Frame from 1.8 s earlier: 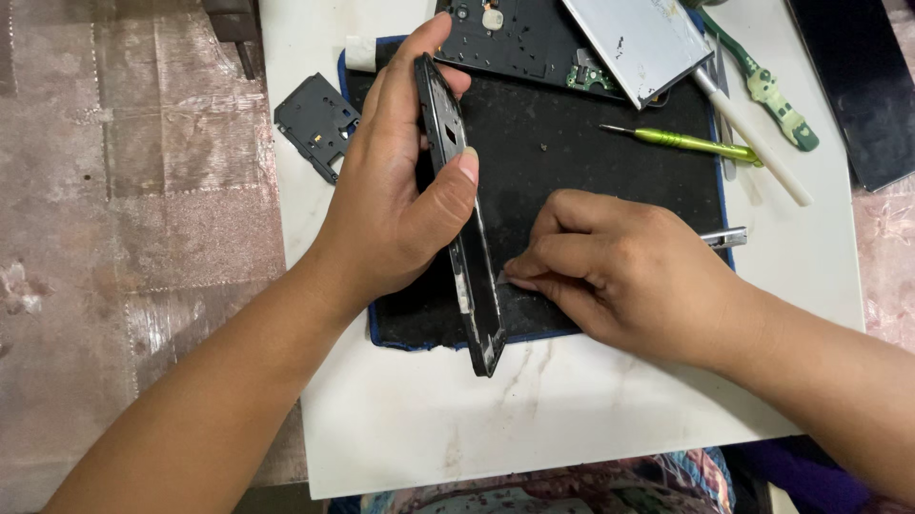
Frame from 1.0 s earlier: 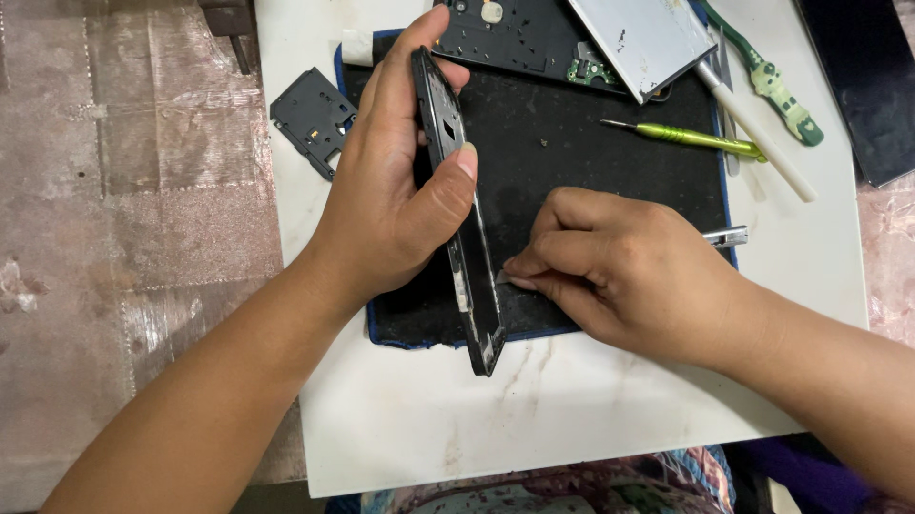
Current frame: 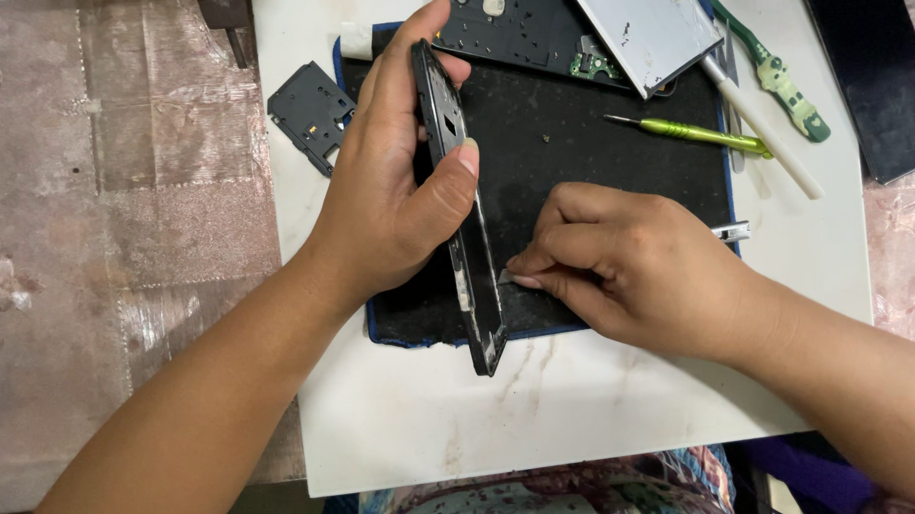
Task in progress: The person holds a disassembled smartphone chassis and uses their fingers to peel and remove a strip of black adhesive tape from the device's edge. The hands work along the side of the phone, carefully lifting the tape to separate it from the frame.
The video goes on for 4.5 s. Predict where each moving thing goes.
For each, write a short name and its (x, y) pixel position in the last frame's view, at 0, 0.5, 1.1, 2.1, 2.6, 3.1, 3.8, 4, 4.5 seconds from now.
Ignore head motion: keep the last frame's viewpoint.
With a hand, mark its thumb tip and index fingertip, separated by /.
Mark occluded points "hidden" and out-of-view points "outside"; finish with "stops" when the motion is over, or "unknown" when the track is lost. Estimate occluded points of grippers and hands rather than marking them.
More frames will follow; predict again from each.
silver utility knife: (726, 231) (743, 238) (707, 250) (710, 254) (715, 255) (716, 258) (714, 257) (716, 260) (731, 272)
right hand: (532, 290)/(525, 274) (544, 295)/(522, 270) (553, 298)/(505, 272) (535, 296)/(507, 277) (545, 310)/(508, 282) (537, 310)/(512, 288) (544, 329)/(511, 301) (548, 318)/(512, 290) (546, 324)/(532, 307)

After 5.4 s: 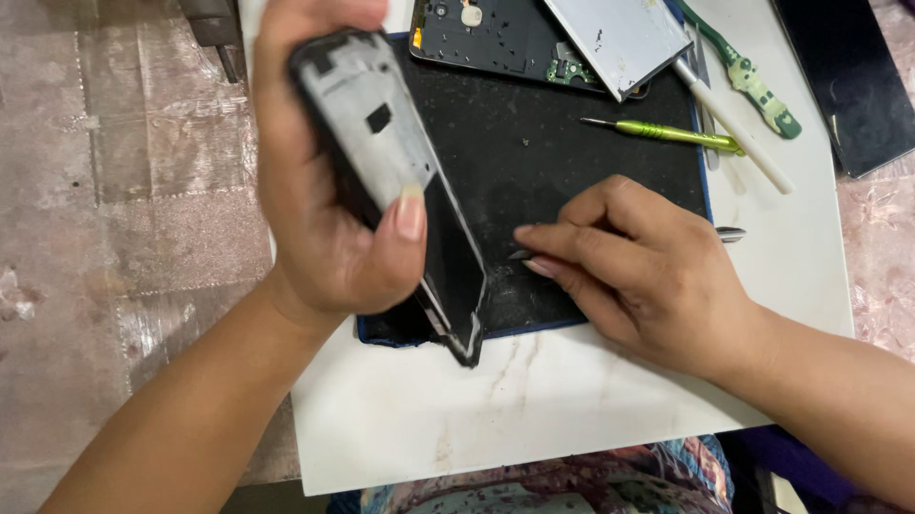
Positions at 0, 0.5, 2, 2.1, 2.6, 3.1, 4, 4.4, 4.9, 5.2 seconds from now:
black and silver smartphone chassis: (405, 178) (438, 247) (444, 167) (444, 165) (437, 163) (441, 164) (447, 176) (443, 173) (437, 166) (450, 170)
silver utility knife: (726, 234) (727, 226) (736, 226) (737, 226) (742, 228) (737, 230) (735, 235) (736, 231) (737, 239) (745, 231)
left hand: (427, 203)/outside (512, 340)/(344, 46) (517, 322)/(492, 93) (520, 321)/(492, 93) (517, 315)/(494, 98) (522, 319)/(501, 101) (520, 321)/(517, 120) (521, 316)/(509, 114) (517, 311)/(508, 109) (525, 318)/(514, 120)
right hand: (544, 267)/(528, 238) (562, 274)/(511, 251) (561, 247)/(519, 222) (562, 249)/(520, 221) (565, 251)/(531, 228) (558, 253)/(526, 225) (553, 256)/(525, 232) (550, 253)/(528, 232) (555, 255)/(527, 227) (558, 266)/(527, 237)

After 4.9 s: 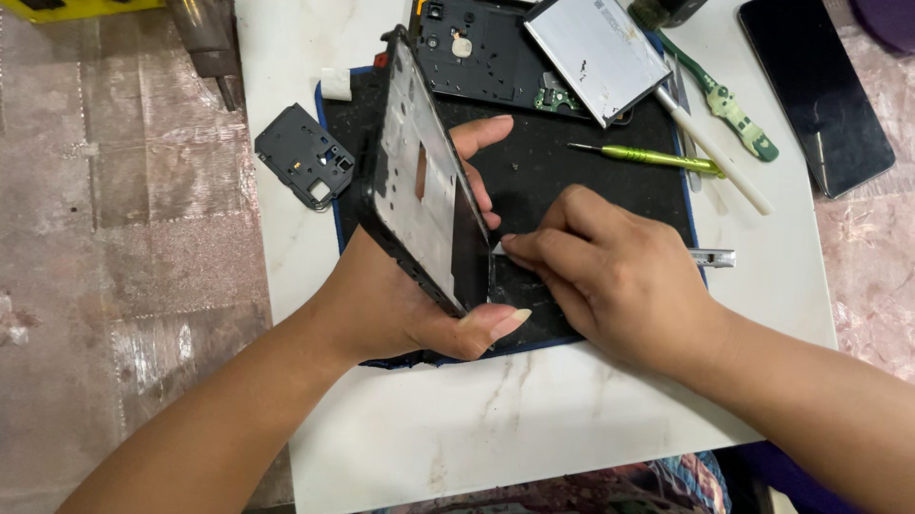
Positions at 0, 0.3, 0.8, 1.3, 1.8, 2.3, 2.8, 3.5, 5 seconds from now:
silver utility knife: (709, 257) (716, 250) (711, 261) (708, 254) (705, 261) (702, 263) (705, 257) (715, 239) (724, 256)
right hand: (543, 275)/(516, 249) (547, 286)/(516, 258) (538, 277)/(511, 254) (534, 276)/(517, 249) (531, 275)/(509, 247) (534, 278)/(512, 254) (544, 291)/(505, 260) (554, 288)/(528, 270) (542, 270)/(558, 252)

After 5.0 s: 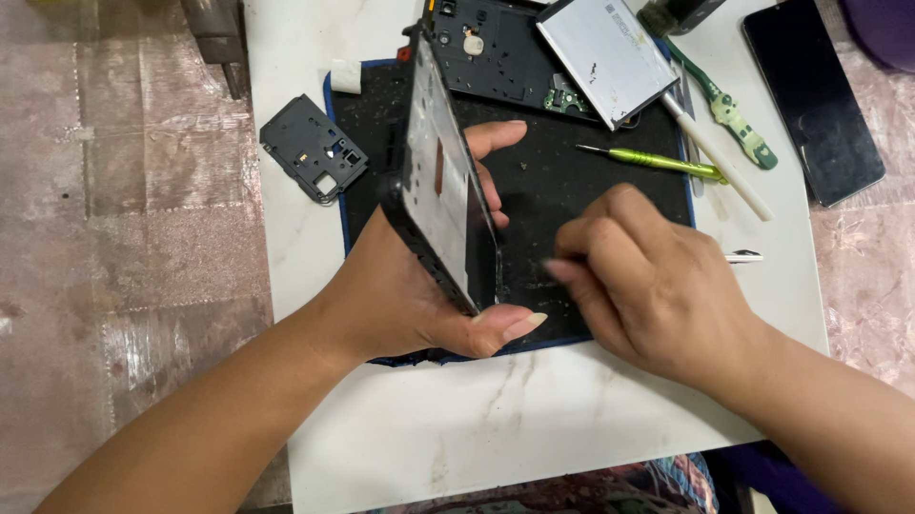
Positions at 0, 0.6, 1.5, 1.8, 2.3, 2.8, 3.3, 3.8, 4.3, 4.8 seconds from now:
black and silver smartphone chassis: (446, 190) (417, 231) (413, 211) (412, 210) (417, 222) (424, 233) (419, 234) (417, 239) (402, 230) (394, 229)
silver utility knife: (739, 257) (727, 221) (711, 230) (715, 235) (727, 245) (715, 241) (721, 245) (724, 239) (723, 257) (728, 262)
left hand: (522, 334)/(507, 148) (508, 373)/(503, 149) (532, 365)/(495, 171) (531, 361)/(493, 201) (531, 368)/(485, 204) (534, 365)/(493, 206) (533, 369)/(492, 208) (524, 377)/(485, 220) (501, 392)/(490, 216) (503, 378)/(488, 211)
right hand: (554, 268)/(572, 251) (561, 269)/(536, 249) (551, 264)/(523, 229) (557, 270)/(521, 231) (558, 300)/(523, 252) (553, 274)/(526, 244) (557, 282)/(523, 247) (563, 268)/(532, 247) (542, 273)/(544, 260) (540, 264)/(539, 245)

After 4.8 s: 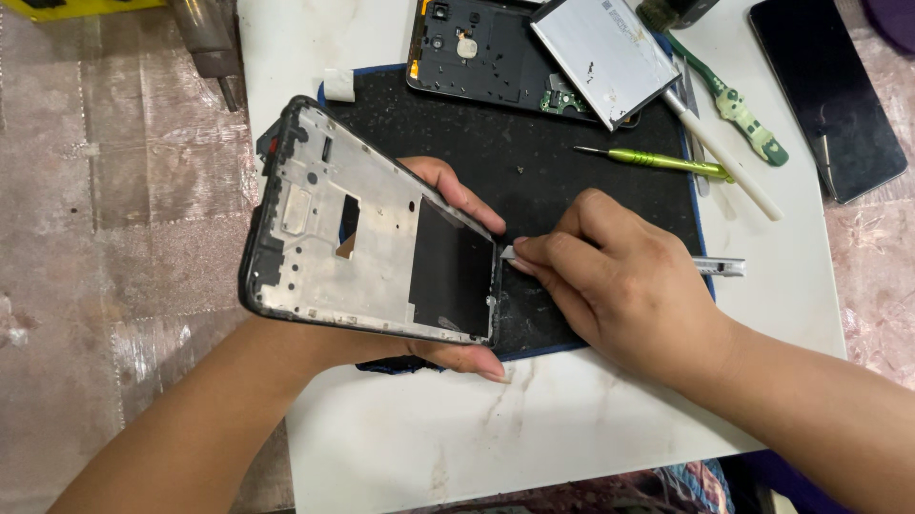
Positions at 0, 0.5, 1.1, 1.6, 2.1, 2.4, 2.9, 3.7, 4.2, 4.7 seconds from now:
black and silver smartphone chassis: (373, 238) (373, 239) (392, 258) (399, 260) (401, 258) (402, 262) (410, 260) (411, 264) (416, 270) (410, 271)
left hand: (485, 385)/(468, 217) (492, 385)/(465, 221) (508, 384)/(473, 228) (505, 381)/(470, 238) (510, 381)/(474, 234) (508, 382)/(470, 240) (520, 380)/(477, 229) (520, 379)/(480, 237) (526, 380)/(484, 231) (520, 377)/(479, 237)
right hand: (526, 269)/(523, 250) (526, 276)/(530, 260) (530, 278)/(530, 263) (530, 275)/(530, 260) (525, 269)/(528, 253) (532, 261)/(524, 232) (555, 291)/(516, 260) (532, 276)/(520, 258) (539, 292)/(517, 269) (542, 284)/(518, 258)

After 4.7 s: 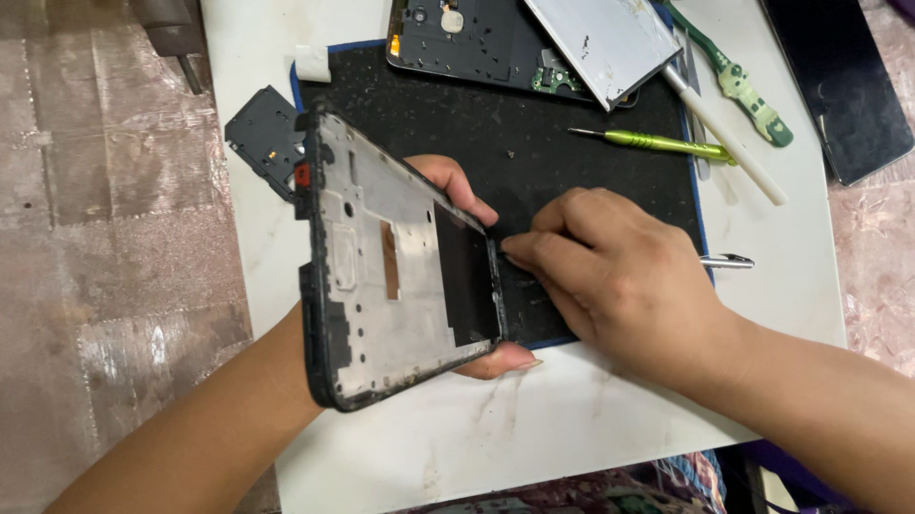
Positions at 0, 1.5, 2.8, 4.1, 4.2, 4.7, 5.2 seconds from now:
black and silver smartphone chassis: (403, 264) (421, 295) (433, 316) stops
silver utility knife: (723, 261) (735, 233) (722, 230) (720, 238) (721, 236) stops
left hand: (521, 373)/(477, 226) (528, 373)/(478, 192) (528, 372)/(480, 201) (526, 373)/(480, 204) (527, 373)/(480, 204) (529, 371)/(488, 201) (527, 373)/(482, 206)

